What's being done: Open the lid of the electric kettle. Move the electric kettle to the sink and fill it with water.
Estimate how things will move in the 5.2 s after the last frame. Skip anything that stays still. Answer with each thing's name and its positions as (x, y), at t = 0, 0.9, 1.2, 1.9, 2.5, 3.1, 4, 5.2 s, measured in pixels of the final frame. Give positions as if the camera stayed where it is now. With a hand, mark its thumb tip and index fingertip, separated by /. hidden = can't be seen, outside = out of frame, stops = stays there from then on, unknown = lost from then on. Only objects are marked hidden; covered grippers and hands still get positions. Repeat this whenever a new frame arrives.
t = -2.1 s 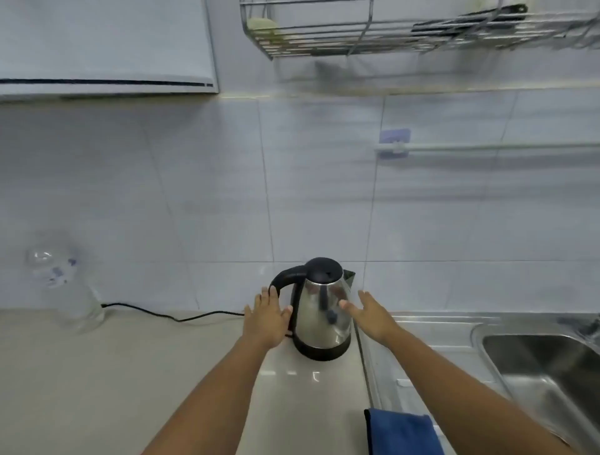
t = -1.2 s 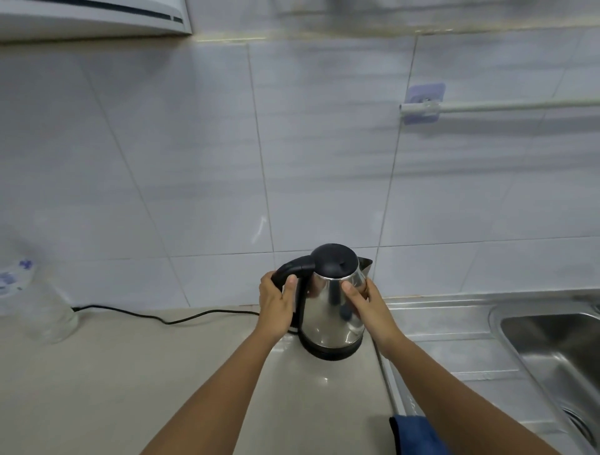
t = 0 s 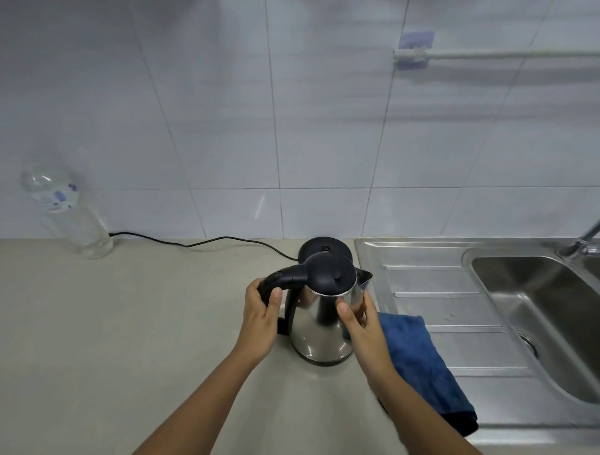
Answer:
stainless steel electric kettle with black lid: (322, 311) (323, 319) (323, 319) (323, 316) (327, 316) (327, 316) (322, 312) (579, 281)
left hand: (278, 286)/(270, 280) (344, 267)/(322, 243) (339, 264)/(326, 241) (345, 269)/(322, 224) (293, 265)/(270, 229) (279, 276)/(246, 246) (287, 284)/(280, 286) (548, 233)/(518, 244)
right hand: (333, 302)/(345, 284) (327, 314)/(348, 280) (325, 313)/(350, 282) (327, 316)/(351, 282) (329, 318)/(352, 282) (330, 317)/(350, 285) (330, 317)/(351, 287) outside

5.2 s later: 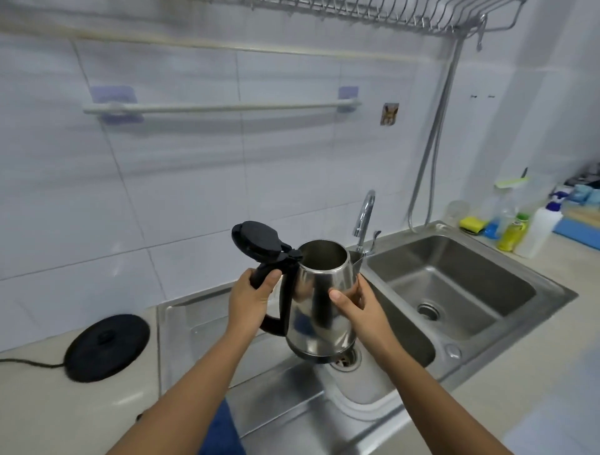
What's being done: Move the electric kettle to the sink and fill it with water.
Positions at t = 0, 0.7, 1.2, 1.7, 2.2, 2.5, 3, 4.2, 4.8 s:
stainless steel electric kettle with black lid: (319, 302) (357, 279) (359, 275) (356, 279) (354, 278) stops
left hand: (280, 268)/(271, 281) (327, 252)/(322, 260) (325, 252)/(323, 255) (323, 255)/(322, 260) (322, 255)/(319, 258) stops
right hand: (329, 291)/(343, 276) (382, 274)/(375, 272) (375, 245)/(378, 228) (379, 253)/(379, 237) (382, 257)/(381, 238) (383, 257)/(386, 240) (353, 274)/(366, 259) (354, 280)/(363, 258) (353, 275)/(355, 262)

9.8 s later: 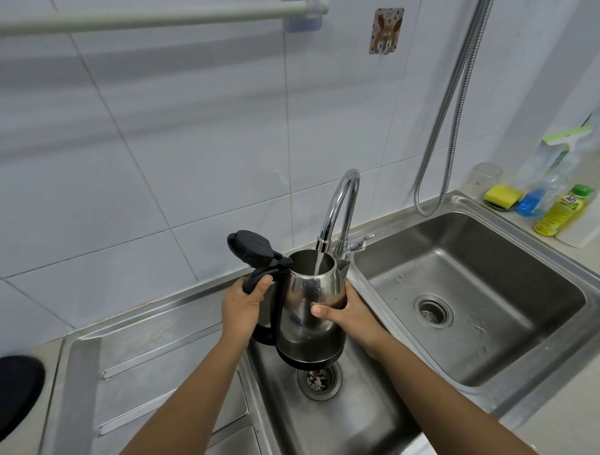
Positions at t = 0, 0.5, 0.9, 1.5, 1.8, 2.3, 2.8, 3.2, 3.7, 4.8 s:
stainless steel electric kettle with black lid: (308, 308) (311, 307) (311, 306) (311, 309) (309, 311) (303, 311) (301, 312) (303, 312) (300, 312) (253, 337)
left hand: (267, 273)/(264, 283) (269, 271)/(265, 282) (271, 271)/(266, 280) (269, 274)/(265, 285) (267, 275)/(264, 287) (259, 278)/(256, 289) (258, 278)/(253, 291) (259, 281)/(257, 290) (256, 283)/(254, 289) (161, 308)/(163, 322)
right hand: (306, 314)/(322, 279) (311, 313)/(324, 279) (312, 312)/(326, 280) (310, 315)/(325, 282) (307, 316)/(323, 281) (301, 318)/(318, 281) (297, 317)/(315, 281) (302, 321)/(316, 286) (355, 267)/(372, 232) (264, 354)/(279, 283)

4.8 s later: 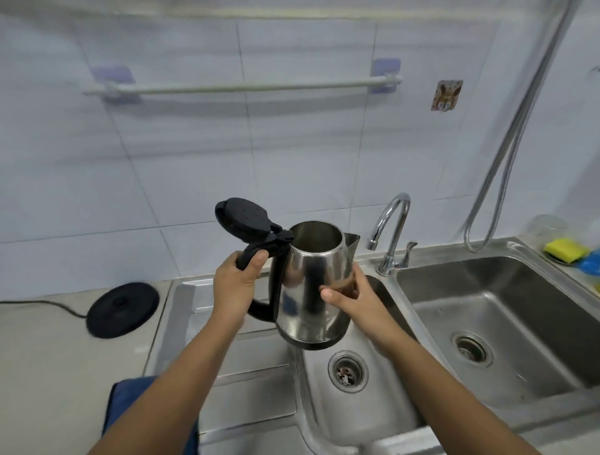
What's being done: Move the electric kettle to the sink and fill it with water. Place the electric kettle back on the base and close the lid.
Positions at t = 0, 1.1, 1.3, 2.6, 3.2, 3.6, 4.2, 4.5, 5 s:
stainless steel electric kettle with black lid: (312, 285) outside outside outside outside outside outside outside outside
blue cloth with black trim: (131, 403) (131, 403) (131, 403) (131, 403) (131, 403) (131, 403) (131, 403) (131, 403) outside
left hand: (265, 247)/(259, 262) outside outside outside outside outside outside outside outside
right hand: (318, 297)/(334, 259) outside/(54, 335) outside/(53, 340) outside/(64, 338) (3, 399)/(52, 349) outside/(52, 350) outside/(47, 349) (3, 404)/(46, 355) (99, 448)/(165, 396)

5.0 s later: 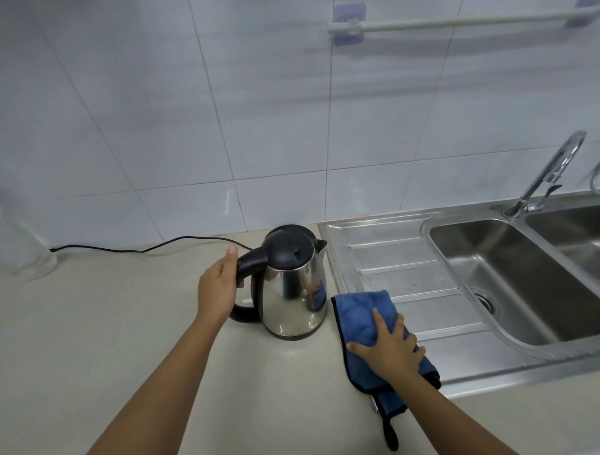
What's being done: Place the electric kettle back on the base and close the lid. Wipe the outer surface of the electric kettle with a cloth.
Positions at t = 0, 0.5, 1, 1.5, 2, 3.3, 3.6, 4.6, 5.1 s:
stainless steel electric kettle with black lid: (292, 286) (286, 284) (287, 287) (275, 287) (279, 283) (281, 222) (281, 213) (308, 251) (305, 277)
blue cloth with black trim: (377, 342) (315, 315) (322, 296) (308, 261) (310, 290) (321, 273) (315, 270) (370, 284) (342, 308)
left hand: (231, 247)/(244, 274) (237, 277)/(254, 311) (237, 279)/(254, 312) (238, 280)/(256, 309) (238, 279)/(256, 311) (216, 216)/(243, 240) (221, 211)/(246, 237) (224, 197)/(243, 246) (250, 251)/(266, 275)
right hand: (345, 337)/(376, 305) (309, 299)/(326, 273) (325, 255)/(311, 262) (285, 275)/(307, 241) (311, 246)/(322, 243) (317, 244)/(350, 236) (282, 252)/(338, 230) (320, 215)/(314, 220) (344, 266)/(348, 263)

